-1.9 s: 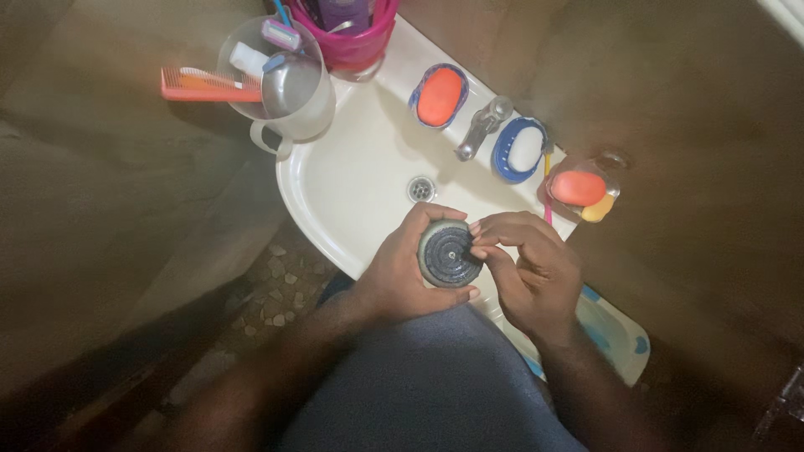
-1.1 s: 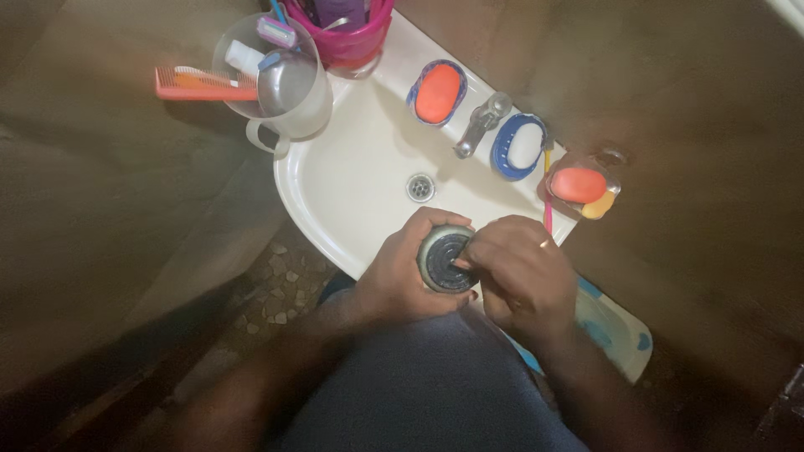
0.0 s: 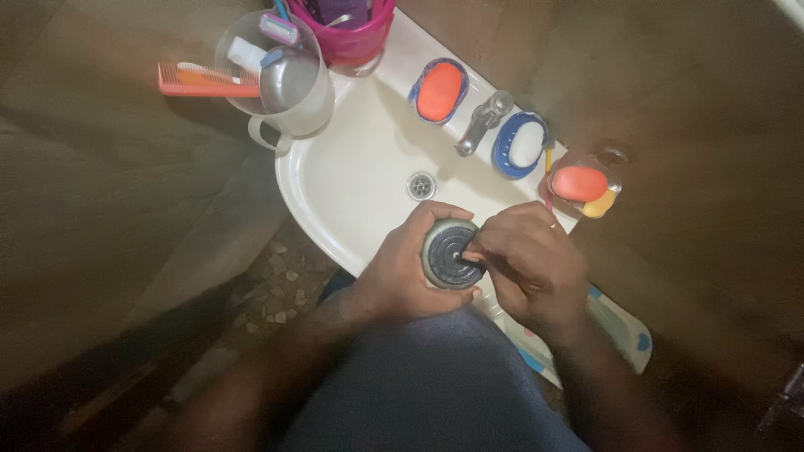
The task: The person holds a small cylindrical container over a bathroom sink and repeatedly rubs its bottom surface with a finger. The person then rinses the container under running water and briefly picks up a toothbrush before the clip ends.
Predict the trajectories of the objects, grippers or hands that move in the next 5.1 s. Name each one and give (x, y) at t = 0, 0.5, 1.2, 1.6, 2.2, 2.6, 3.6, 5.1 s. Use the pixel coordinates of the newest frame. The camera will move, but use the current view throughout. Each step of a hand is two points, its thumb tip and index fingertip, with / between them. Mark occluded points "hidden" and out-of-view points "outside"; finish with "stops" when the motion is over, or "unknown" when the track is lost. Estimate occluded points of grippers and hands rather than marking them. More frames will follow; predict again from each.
left hand: (473, 298)/(464, 214) (470, 300)/(467, 224) (477, 303)/(457, 212) (465, 291)/(460, 202) (467, 289)/(453, 214) (468, 294)/(458, 210) (467, 293)/(457, 214) (468, 289)/(449, 207)
right hand: (472, 249)/(477, 246) (476, 255)/(475, 248) (468, 254)/(472, 240) (472, 250)/(476, 238) (499, 245)/(505, 244) (488, 246)/(491, 239) (482, 252)/(480, 246) (481, 245)/(483, 243)

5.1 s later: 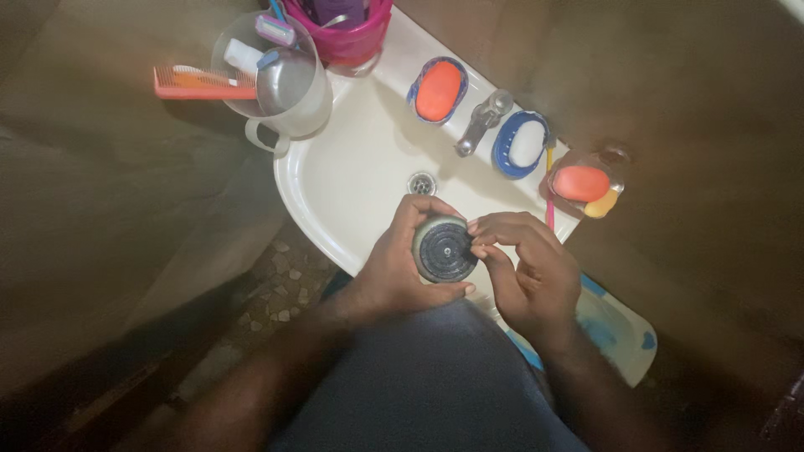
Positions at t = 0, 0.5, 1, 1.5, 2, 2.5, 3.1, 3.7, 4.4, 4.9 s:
left hand: (468, 289)/(449, 207) (470, 294)/(453, 211) (467, 293)/(454, 214) (465, 282)/(454, 210) (466, 288)/(468, 208) (467, 290)/(470, 211) (465, 290)/(467, 212) stops
right hand: (480, 245)/(482, 243) (478, 245)/(477, 241) (476, 253)/(472, 249) (535, 240)/(535, 245) (491, 239)/(490, 235) (486, 242)/(483, 236) (486, 243)/(484, 237) (483, 246)/(481, 243) (482, 244)/(483, 241) (475, 254)/(470, 241)

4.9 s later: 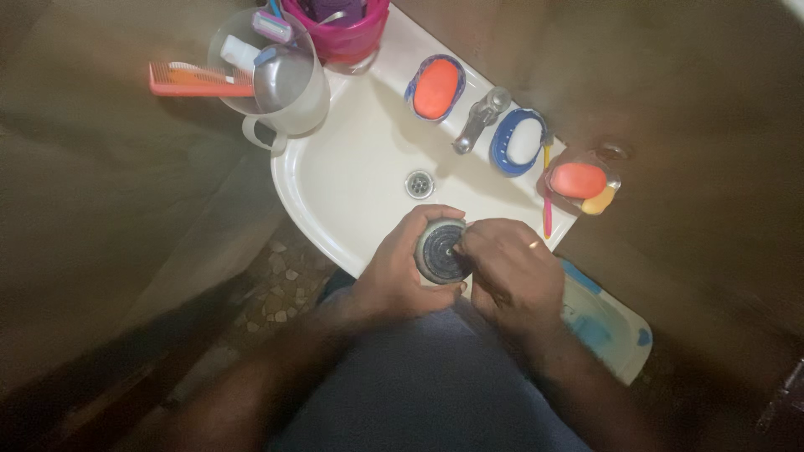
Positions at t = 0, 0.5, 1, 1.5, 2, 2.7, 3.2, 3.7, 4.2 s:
right hand: (472, 252)/(467, 239) (473, 238)/(484, 230) (478, 239)/(482, 234) (471, 242)/(470, 238) (468, 241)/(475, 239) (480, 236)/(482, 234) (477, 235)/(482, 237) (487, 234)/(488, 236) (486, 236)/(487, 235)

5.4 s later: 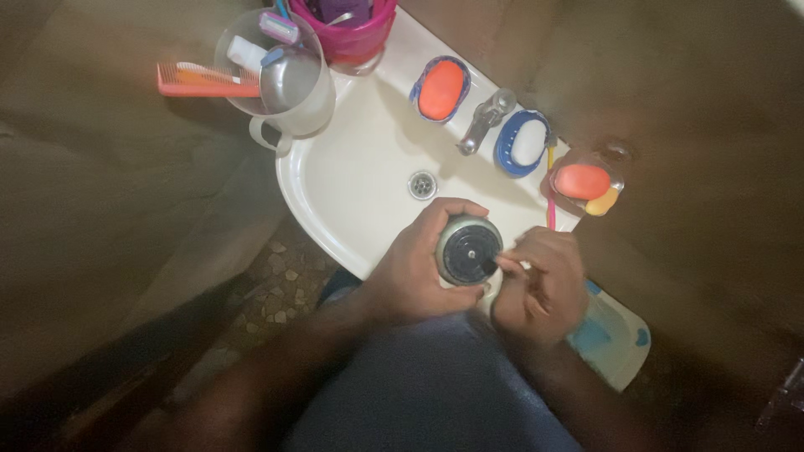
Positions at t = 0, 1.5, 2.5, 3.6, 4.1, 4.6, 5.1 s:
round grey container with dark ribbed face: (469, 252) (451, 243) (447, 255) (444, 244) (445, 241) (443, 237) (443, 233)
left hand: (479, 293)/(475, 213) (469, 288)/(459, 203) (462, 300)/(461, 216) (461, 288)/(453, 206) (462, 283)/(457, 202) (462, 279)/(456, 201) (458, 268)/(450, 194)
right hand: (513, 250)/(515, 249) (477, 230)/(482, 230) (480, 248)/(484, 245) (472, 234)/(476, 233) (474, 232)/(476, 229) (469, 229)/(468, 226) (466, 221)/(470, 221)

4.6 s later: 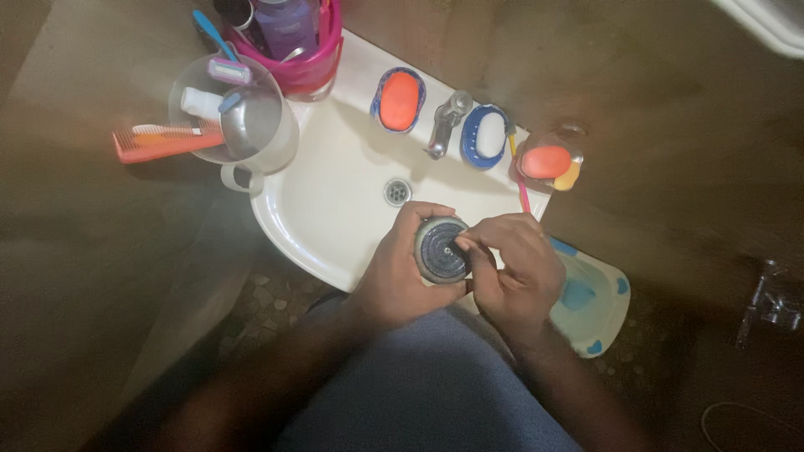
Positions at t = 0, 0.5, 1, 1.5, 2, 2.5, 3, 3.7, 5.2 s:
right hand: (468, 239)/(467, 238) (463, 232)/(468, 232) (465, 236)/(468, 229) (467, 239)/(469, 233) (470, 236)/(471, 229) (462, 241)/(460, 237) (453, 253)/(451, 242) (468, 240)/(469, 234) (453, 244)/(454, 239)

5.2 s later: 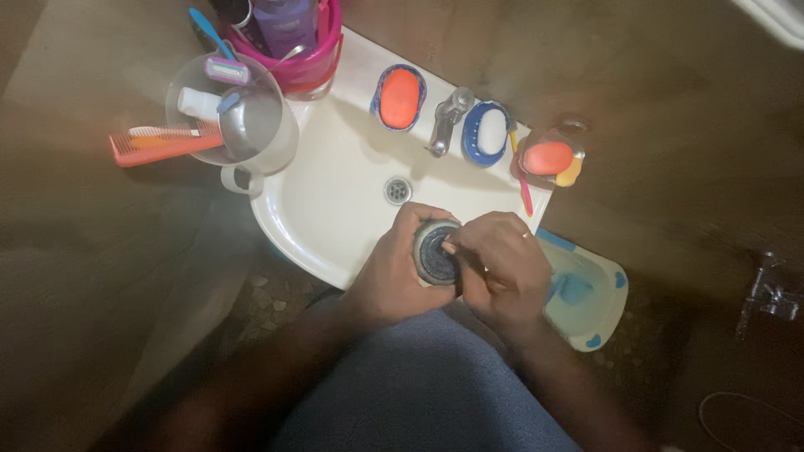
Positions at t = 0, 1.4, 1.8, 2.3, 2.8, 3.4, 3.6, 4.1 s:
left hand: (461, 288)/(443, 215) (455, 307)/(459, 230) (456, 302)/(459, 223) (461, 287)/(448, 214) stops
right hand: (455, 244)/(456, 239) (461, 262)/(455, 249) (461, 245)/(463, 240) (481, 243)/(488, 234) (458, 239)/(464, 235) (455, 237)/(463, 233) stops

